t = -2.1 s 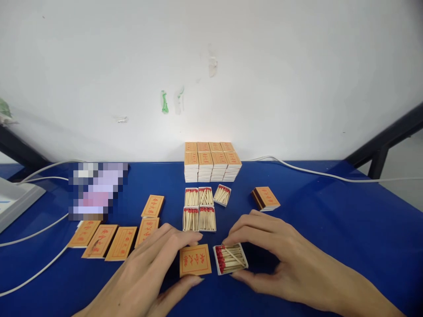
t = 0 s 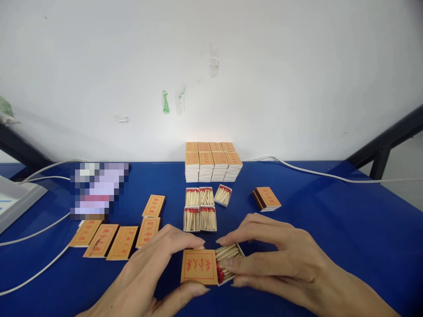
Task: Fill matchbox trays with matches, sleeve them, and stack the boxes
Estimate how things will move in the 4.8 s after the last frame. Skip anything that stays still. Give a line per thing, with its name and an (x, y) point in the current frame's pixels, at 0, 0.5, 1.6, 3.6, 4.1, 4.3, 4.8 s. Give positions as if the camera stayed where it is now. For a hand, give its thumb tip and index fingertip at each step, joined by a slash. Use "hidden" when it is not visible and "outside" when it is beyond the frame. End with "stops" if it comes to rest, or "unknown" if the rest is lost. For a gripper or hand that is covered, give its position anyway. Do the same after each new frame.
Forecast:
orange matchbox sleeve: (200, 267) (200, 269) (198, 269) hidden hidden hidden (260, 233)
left hand: (198, 277)/(200, 244) (198, 282)/(211, 254) (199, 284)/(204, 250) unknown
right hand: (237, 282)/(224, 277) (233, 278)/(224, 272) (229, 279)/(222, 262) unknown

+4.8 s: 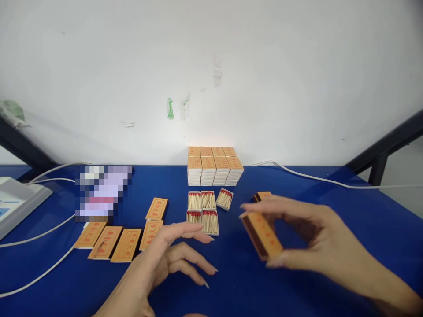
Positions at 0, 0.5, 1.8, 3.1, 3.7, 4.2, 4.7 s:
orange matchbox sleeve: (262, 235) (273, 196) (269, 199) stops
orange matchbox sleeve: (157, 209) (157, 209) (157, 210) hidden hidden (195, 252) (197, 257)
tray of red-tipped matches: (225, 200) (225, 200) (225, 200) (231, 210) (231, 213) (226, 250) (225, 253)
left hand: outside/(204, 226) outside/(211, 236) (171, 222)/(162, 200) unknown
right hand: (260, 263)/(247, 211) (271, 204)/(265, 185) (265, 197)/(260, 189) (236, 217)/(235, 203) (234, 219)/(230, 205) (233, 261)/(222, 233) (235, 263)/(213, 252)

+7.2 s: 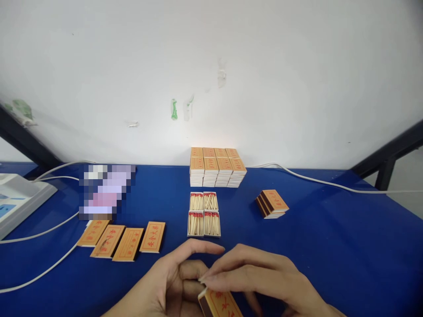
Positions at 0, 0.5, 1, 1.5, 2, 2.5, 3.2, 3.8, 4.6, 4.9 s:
orange matchbox sleeve: (274, 201) (274, 201) (274, 201) (274, 201) (274, 201) (270, 205) (278, 193) (245, 160) hidden hidden
orange matchbox sleeve: (221, 304) (221, 304) (262, 231) (281, 195) (277, 198) (276, 198) (284, 189) (247, 156) (244, 155) (243, 155)
closed orange matchbox: (270, 207) (270, 207) (270, 207) (270, 207) (270, 207) (269, 209) (275, 198) hidden hidden hidden
left hand: outside/(223, 251) outside/(224, 248) (220, 310)/(223, 243) outside/(221, 242) outside/(221, 243) outside/(221, 245) outside/(220, 245) outside/(216, 247) (214, 306)/(208, 261) (214, 305)/(209, 263)

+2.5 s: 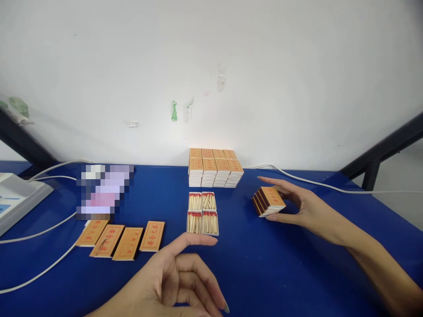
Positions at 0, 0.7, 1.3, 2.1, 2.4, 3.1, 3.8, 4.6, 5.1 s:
orange matchbox sleeve: (267, 203) (274, 193) (244, 162) hidden hidden hidden hidden hidden hidden
orange matchbox sleeve: (272, 198) (279, 189) (244, 157) (242, 157) stops
closed orange matchbox: (265, 208) (271, 197) hidden hidden hidden hidden hidden hidden hidden
closed orange matchbox: (262, 211) (262, 211) (262, 211) (262, 211) (262, 211) (262, 211) (262, 211) (260, 199) (243, 183)
left hand: outside/(220, 242) outside/(219, 242) (217, 310)/(215, 245) (215, 298)/(208, 257) (215, 297)/(209, 259) (213, 287)/(210, 263) (213, 287)/(212, 268) (215, 289)/(212, 272) (182, 224)/(184, 224)
right hand: (267, 214)/(260, 177) (271, 200)/(268, 173) (238, 168)/(241, 153) (240, 165)/(238, 160) (241, 167)/(238, 161) (254, 154)/(239, 154) (257, 154)/(239, 156) (259, 203)/(259, 192) (240, 184)/(244, 176)

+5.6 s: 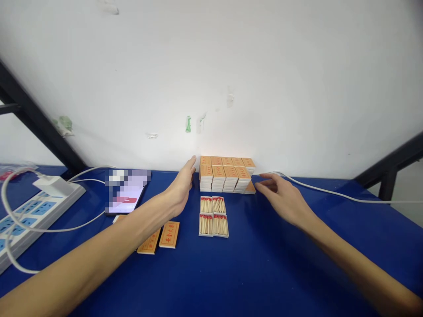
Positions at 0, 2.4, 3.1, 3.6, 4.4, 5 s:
orange matchbox sleeve: hidden (119, 228) (124, 234) (153, 213) (164, 210) (176, 206)
orange matchbox sleeve with dark smudge: (133, 234) (133, 234) (140, 235) (169, 215) (180, 211) (192, 206)
orange matchbox sleeve: (149, 242) (149, 242) (155, 237) (170, 258) (181, 243) (181, 243)
orange matchbox sleeve: (169, 234) (160, 231) hidden hidden (214, 224) (203, 228)
left hand: (207, 160)/(206, 161) (126, 245)/(137, 222) (132, 243)/(141, 225) (165, 223)/(169, 210) (210, 235)/(215, 209) (198, 230)/(204, 212)
right hand: (254, 182)/(256, 176) (156, 243)/(161, 219) (150, 248)/(160, 228) (165, 273)/(170, 245) (204, 238)/(209, 207) (228, 216)/(236, 231)

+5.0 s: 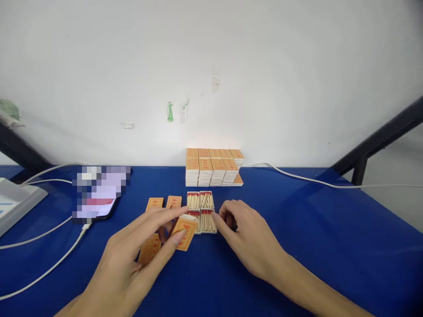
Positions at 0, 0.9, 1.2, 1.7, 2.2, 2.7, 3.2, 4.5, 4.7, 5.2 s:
orange matchbox sleeve: (184, 232) (195, 277) (190, 267) (186, 244) (188, 251) (187, 251) (186, 246) (204, 303) (217, 260) (240, 205)
tray of red-tipped matches: (208, 222) (220, 224) (222, 223) (218, 244) (218, 248) (217, 250) (212, 241) hidden hidden hidden
left hand: (181, 233)/(187, 212) (204, 304)/(210, 261) (191, 270)/(203, 254) (192, 252)/(186, 229) (192, 261)/(192, 237) (192, 263)/(187, 234) (188, 253)/(183, 229) outside/(207, 239) (190, 254)/(187, 223) (173, 222)/(180, 200)
right hand: (215, 213)/(224, 227) (218, 217)/(229, 217) (223, 225)/(230, 224) (222, 259)/(213, 238) (221, 260)/(210, 244) (214, 265)/(210, 236) (220, 255)/(209, 240) unknown

